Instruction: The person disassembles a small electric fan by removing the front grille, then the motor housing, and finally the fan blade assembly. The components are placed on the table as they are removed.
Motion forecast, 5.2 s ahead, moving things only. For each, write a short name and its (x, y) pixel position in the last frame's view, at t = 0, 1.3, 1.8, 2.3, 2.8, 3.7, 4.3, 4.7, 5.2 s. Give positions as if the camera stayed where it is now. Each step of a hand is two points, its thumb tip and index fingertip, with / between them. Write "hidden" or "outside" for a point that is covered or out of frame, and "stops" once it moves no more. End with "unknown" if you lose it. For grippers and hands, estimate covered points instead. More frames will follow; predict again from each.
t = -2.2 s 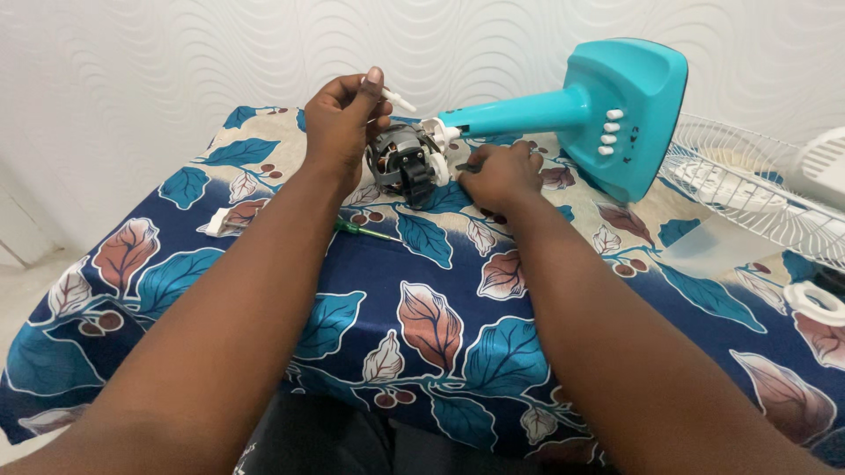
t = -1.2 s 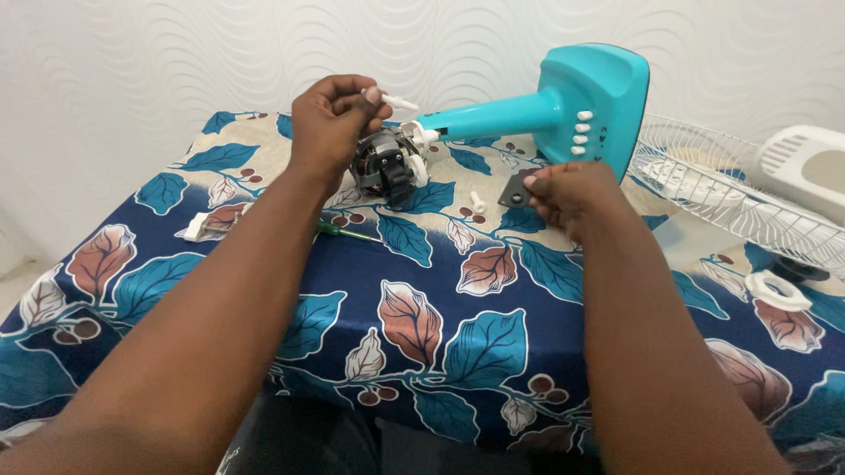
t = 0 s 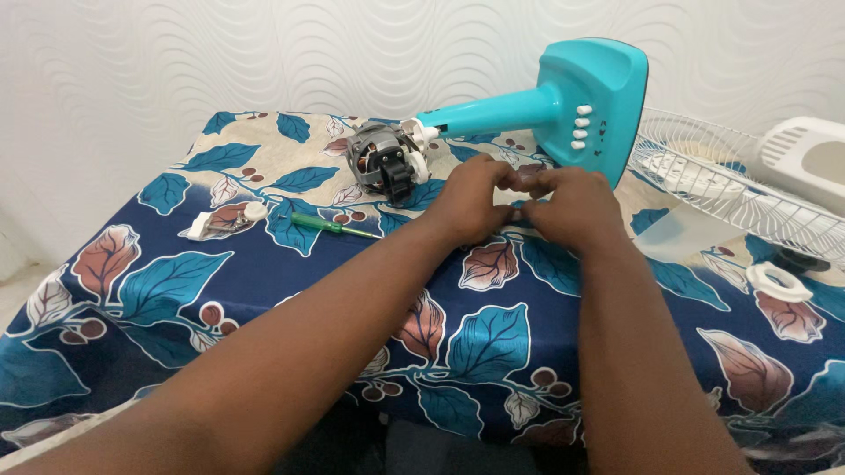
green screwdriver: (333, 227) (333, 227) (333, 227) (333, 227) (344, 220) (403, 183) (436, 162) (429, 181) (425, 177)
left hand: (518, 216)/(515, 186) (511, 173)/(522, 160) (410, 103)/(413, 96) (360, 115)/(360, 134) (367, 118)/(375, 140) (359, 121)/(362, 142) (365, 121)/(361, 144) (365, 121)/(361, 143) (368, 116)/(365, 136)
right hand: (524, 211)/(527, 186) (528, 169)/(535, 172) (442, 216)/(444, 212) (380, 218)/(381, 206) (370, 229)/(372, 229) (423, 148)/(415, 150) (414, 141)/(417, 120) (411, 150)/(415, 139) (415, 152)/(414, 145)

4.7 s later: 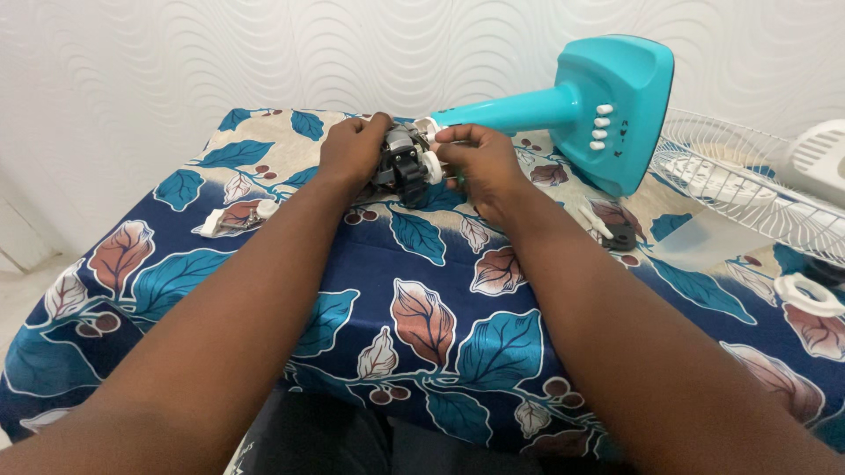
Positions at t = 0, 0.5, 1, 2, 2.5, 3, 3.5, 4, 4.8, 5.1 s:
green screwdriver: (453, 182) (448, 177) (440, 180) (443, 179) (445, 178) (440, 162) (444, 165) (444, 142) (476, 133) (472, 136)
left hand: (385, 117)/(380, 140) (388, 112)/(385, 133) (381, 103)/(377, 121) (383, 106)/(382, 128) (393, 104)/(382, 116) (377, 99)/(374, 108) (425, 178)/(404, 108) (413, 171)/(399, 113) (421, 176)/(405, 130) (419, 174)/(406, 130)
right hand: (433, 148)/(437, 137) (436, 150)/(435, 143) (432, 155)/(432, 142) (430, 154)/(431, 140) (433, 151)/(431, 140) (431, 159)/(429, 133) (435, 150)/(431, 131) (440, 152)/(438, 133) (481, 115)/(482, 129) (476, 121)/(473, 131)

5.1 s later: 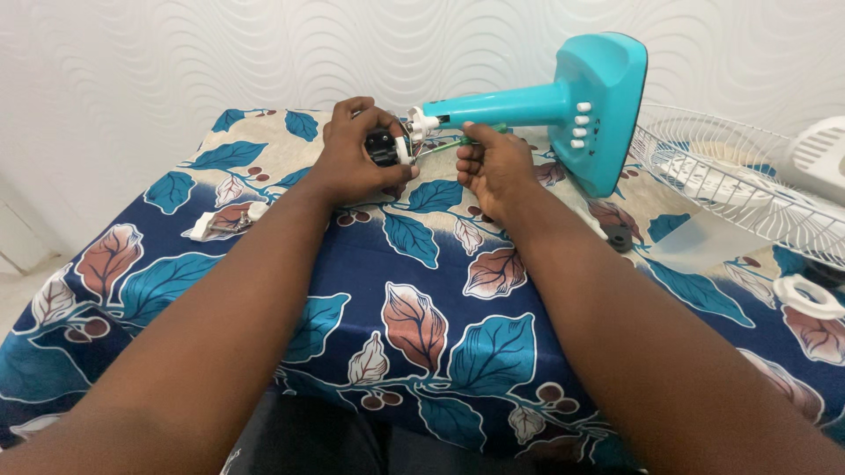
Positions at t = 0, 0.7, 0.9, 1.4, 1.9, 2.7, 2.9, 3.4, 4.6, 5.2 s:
green screwdriver: (462, 141) (461, 142) (460, 141) (461, 150) (458, 144) (458, 150) (460, 147) (472, 161) (450, 148) (447, 149)
right hand: (469, 126)/(466, 135) (463, 125)/(464, 137) (467, 118)/(467, 141) (469, 142)/(474, 121) (464, 140)/(475, 131) (465, 142)/(477, 124) (461, 136)/(477, 120) (464, 139)/(465, 124) (419, 160)/(425, 140) (417, 160)/(422, 145)

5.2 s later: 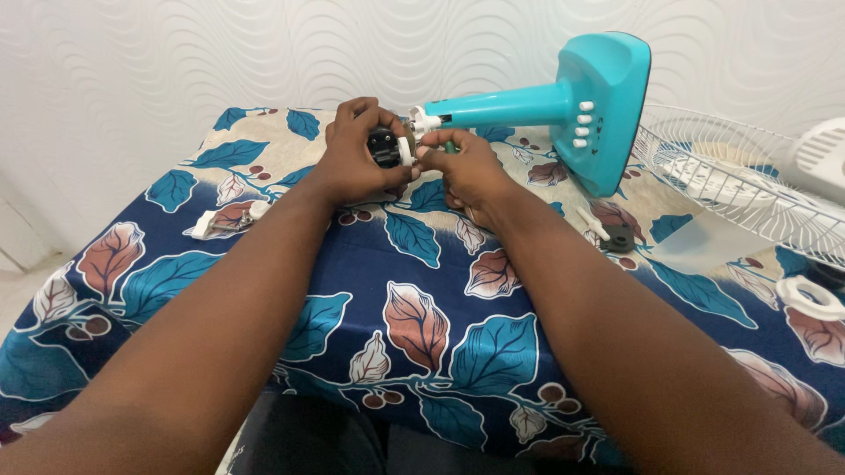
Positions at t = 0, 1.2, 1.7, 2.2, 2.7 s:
green screwdriver: (450, 148) (457, 149) (468, 172) (478, 194) (481, 191)
left hand: (412, 179)/(398, 132) (414, 179)/(405, 137) (427, 168)/(423, 155) (432, 166)/(426, 155) (426, 139)/(420, 134)
right hand: (420, 159)/(424, 144) (425, 160)/(428, 138) (438, 152)/(440, 137) (440, 148)/(443, 135) (447, 133)/(450, 122)

